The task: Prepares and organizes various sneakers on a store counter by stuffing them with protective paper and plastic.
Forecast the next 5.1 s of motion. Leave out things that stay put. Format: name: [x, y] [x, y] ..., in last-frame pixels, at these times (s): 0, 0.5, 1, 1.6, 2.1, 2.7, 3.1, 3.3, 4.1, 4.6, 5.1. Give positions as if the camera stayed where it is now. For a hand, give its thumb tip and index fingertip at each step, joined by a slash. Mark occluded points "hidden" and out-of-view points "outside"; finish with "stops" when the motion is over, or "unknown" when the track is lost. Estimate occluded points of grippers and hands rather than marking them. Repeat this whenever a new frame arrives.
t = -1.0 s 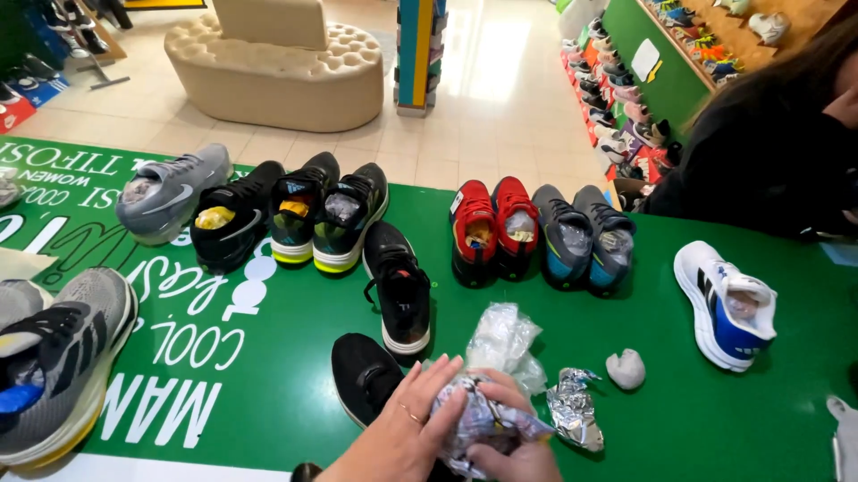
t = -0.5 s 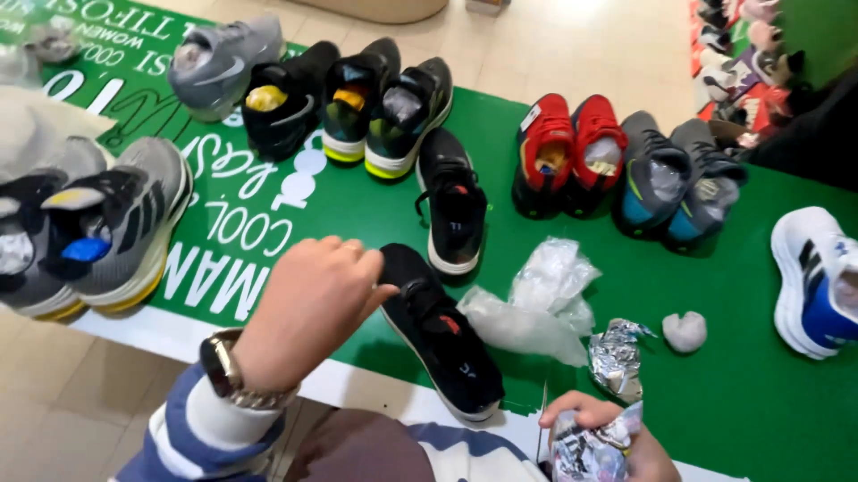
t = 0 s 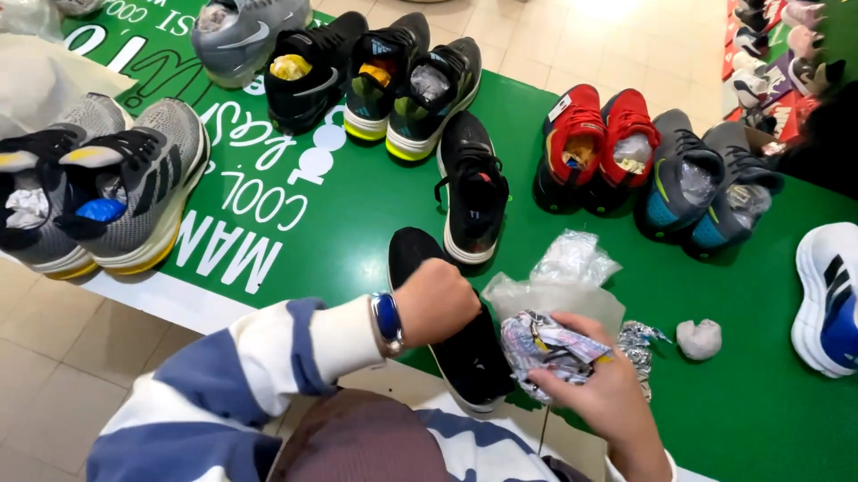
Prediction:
crumpled printed paper wad: [547, 351] [473, 308] [470, 330] [460, 333] [429, 320] [397, 306] [390, 311] [384, 315] hidden hidden hidden
black sneaker with red tongue logo: [453, 328] [428, 303] [414, 304] [409, 300] [407, 290] [383, 279] [375, 284] [361, 294] [368, 301] [373, 289] [391, 287]
left hand: [463, 310]/[443, 314] [466, 286]/[446, 300] [452, 381]/[460, 362] [454, 386]/[464, 364] [471, 402]/[474, 374] [415, 401]/[407, 376] [408, 394]/[398, 376] [402, 378]/[390, 354] [403, 325]/[395, 258] [391, 325]/[377, 254] [385, 314]/[383, 256]
right hand: [528, 385]/[544, 320] [471, 340]/[473, 294] [491, 348]/[461, 313] [497, 353]/[465, 321] [452, 337]/[446, 325] [405, 339]/[399, 324] [399, 319]/[391, 304] [415, 331]/[414, 306] [410, 325]/[404, 302] [404, 334]/[413, 274] [402, 317]/[430, 249]

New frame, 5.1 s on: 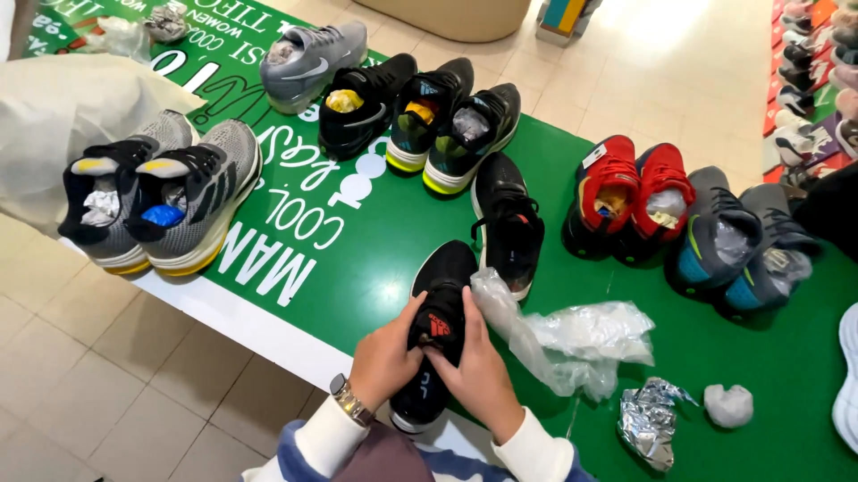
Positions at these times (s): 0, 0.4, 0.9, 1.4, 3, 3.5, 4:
black sneaker with red tongue logo: [436, 332] [438, 335] [443, 329] [500, 339] stops
clear plastic bag: [566, 340] [566, 340] [566, 340] [566, 340] [574, 353] [574, 357] [574, 360]
left hand: [416, 350]/[420, 292] [422, 358]/[407, 290] [411, 346]/[404, 289] [413, 360]/[413, 307] [503, 405]/[501, 317] unknown
right hand: [434, 355]/[468, 291] [446, 347]/[447, 295] [447, 348]/[449, 296] [527, 410]/[557, 337] [560, 379]/[620, 327] [594, 425]/[621, 318] [573, 367]/[590, 324]

